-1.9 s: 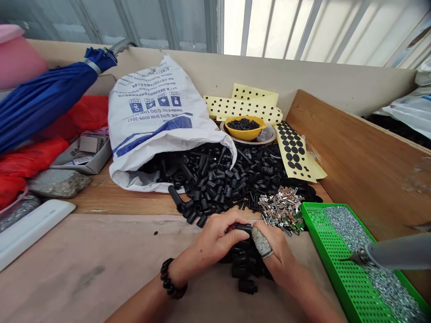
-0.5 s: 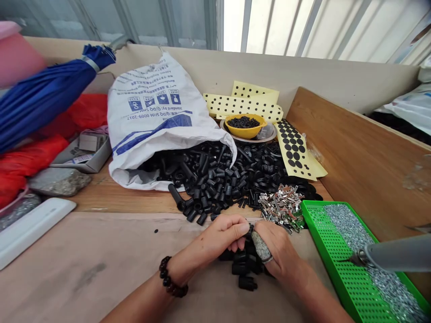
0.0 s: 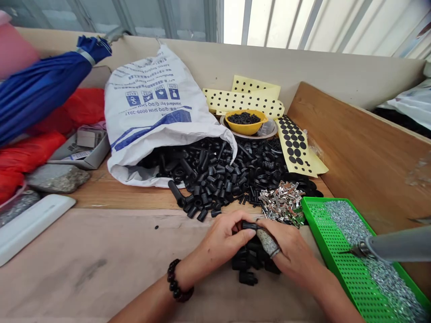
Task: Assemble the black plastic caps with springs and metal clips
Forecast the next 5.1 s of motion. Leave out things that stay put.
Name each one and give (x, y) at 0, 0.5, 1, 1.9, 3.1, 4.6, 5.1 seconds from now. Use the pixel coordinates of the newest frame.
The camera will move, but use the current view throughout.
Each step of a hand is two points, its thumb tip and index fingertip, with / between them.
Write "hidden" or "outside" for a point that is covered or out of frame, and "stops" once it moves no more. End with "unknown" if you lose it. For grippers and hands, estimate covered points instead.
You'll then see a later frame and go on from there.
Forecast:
black plastic cap: hidden hidden hidden hidden (235, 204) (245, 221) (237, 230)
left hand: (252, 232)/(255, 229) (251, 252)/(251, 260) (236, 207)/(237, 211) (238, 195)/(239, 197) (240, 206)/(239, 199) (248, 224)/(253, 221) (241, 233)/(248, 229)
right hand: (270, 240)/(256, 234) (256, 206)/(248, 204) (253, 205)/(245, 204) (250, 197)/(243, 200) (255, 215)/(245, 212) (258, 233)/(253, 241) (275, 225)/(260, 215)

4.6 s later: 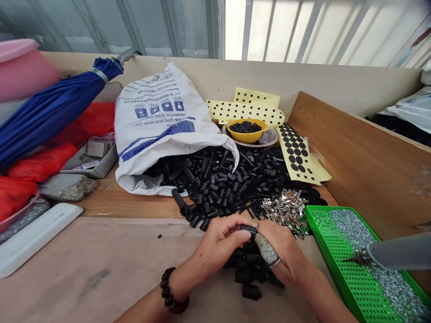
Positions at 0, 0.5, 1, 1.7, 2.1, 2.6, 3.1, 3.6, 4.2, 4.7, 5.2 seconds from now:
black plastic cap: (248, 231) (240, 240) hidden hidden hidden hidden hidden hidden hidden hidden hidden
black plastic cap: hidden hidden hidden hidden hidden (230, 226) (238, 232) (240, 232) (241, 238) (243, 246) (244, 240)
left hand: (251, 233)/(255, 231) (245, 243)/(251, 239) (231, 233)/(236, 235) (242, 210)/(245, 211) (218, 233)/(225, 232) (230, 232)/(239, 226) (238, 235)/(245, 229) (240, 234)/(248, 230) (242, 239)/(250, 235) (241, 241)/(246, 252) (244, 239)/(249, 244)
right hand: (261, 243)/(257, 251) (279, 235)/(263, 224) (259, 216)/(254, 218) (254, 216)/(246, 219) (263, 220)/(251, 218) (265, 239)/(246, 236) (253, 237)/(250, 247) (254, 244)/(243, 244) (254, 246)/(253, 258) (255, 261)/(250, 267) (254, 252)/(247, 260)

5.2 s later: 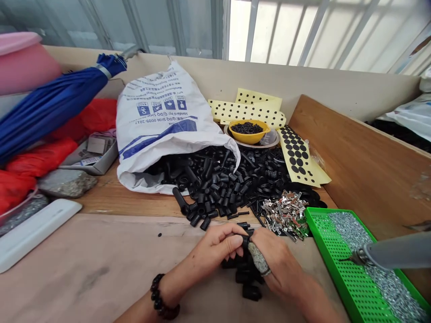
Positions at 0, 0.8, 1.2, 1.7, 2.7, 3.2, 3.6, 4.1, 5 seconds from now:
black plastic cap: (245, 240) (243, 243) (236, 239) (213, 241) hidden hidden hidden hidden hidden
black plastic cap: hidden hidden hidden hidden hidden (212, 219) (229, 220) (239, 232) (239, 236)
left hand: (246, 239)/(250, 245) (243, 247)/(250, 239) (239, 241)/(246, 234) (212, 243)/(217, 240) (230, 214)/(232, 217) (214, 223)/(219, 212) (230, 217)/(230, 215) (239, 235)/(243, 230) (236, 235)/(242, 233)
right hand: (255, 252)/(248, 260) (255, 249)/(251, 260) (250, 244)/(241, 249) (253, 215)/(244, 214) (251, 215)/(240, 214) (255, 225)/(238, 220) (253, 231)/(242, 232) (251, 234)/(245, 244) (251, 248)/(247, 259)

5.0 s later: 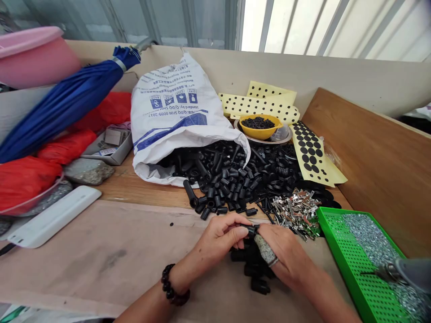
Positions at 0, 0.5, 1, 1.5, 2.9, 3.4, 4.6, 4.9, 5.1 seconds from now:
black plastic cap: (249, 231) (249, 235) (235, 223) hidden hidden hidden hidden hidden hidden
left hand: (247, 229)/(253, 228) (247, 237)/(255, 235) (235, 228)/(240, 224) (232, 223)/(236, 225) (242, 199)/(248, 201) (244, 197)/(243, 201) (248, 208)/(251, 209) (261, 212)/(258, 214) (258, 209)/(255, 213)
right hand: (261, 243)/(257, 253) (262, 242)/(264, 256) (267, 221)/(256, 220) (255, 211)/(249, 213) (276, 205)/(269, 209) (277, 211)/(273, 218) (278, 208)/(273, 214) (283, 207)/(276, 211) (282, 208)/(275, 212)

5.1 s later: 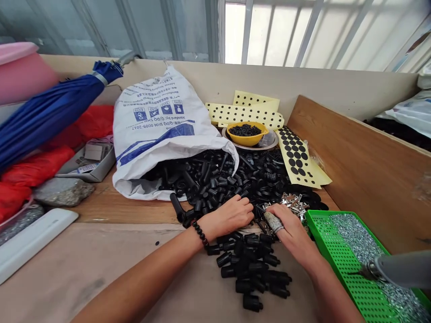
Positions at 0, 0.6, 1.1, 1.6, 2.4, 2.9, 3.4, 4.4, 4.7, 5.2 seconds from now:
black plastic cap: hidden hidden hidden (229, 215) hidden hidden (242, 238) (240, 241) (235, 248) (216, 232)
left hand: (248, 218)/(245, 223) (233, 217)/(234, 222) (229, 203)/(234, 198) (229, 209)/(231, 207) (249, 229)/(252, 223) unknown
right hand: (270, 215)/(265, 221) (263, 219)/(257, 226) (258, 226)/(249, 230) (256, 229)/(245, 232) unknown

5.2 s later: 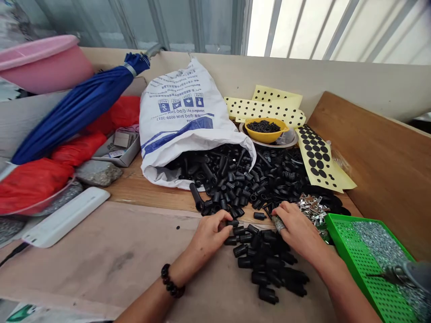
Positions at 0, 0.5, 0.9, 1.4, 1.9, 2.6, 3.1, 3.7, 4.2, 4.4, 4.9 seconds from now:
black plastic cap: hidden hidden hidden hidden hidden (244, 227) (258, 239) (261, 252) (257, 252) (258, 252) (256, 257)
left hand: (230, 226)/(232, 225) (232, 224)/(236, 227) (270, 215)/(269, 219) (267, 230)/(266, 236) (206, 205)/(213, 198) (244, 231)/(256, 225) (261, 243)/(271, 234) (264, 257)/(273, 250) (261, 257)/(269, 254) (261, 257)/(269, 253) (253, 258)/(258, 255)
right hand: (286, 223)/(273, 219) (282, 218)/(275, 218) (282, 228)/(272, 227) (282, 238)/(264, 235) (291, 243)/(270, 231) (291, 251)/(267, 242) (273, 248)/(269, 259) (268, 258)/(273, 274) (273, 272)/(267, 280) (274, 269)/(268, 278) (272, 272)/(266, 283)

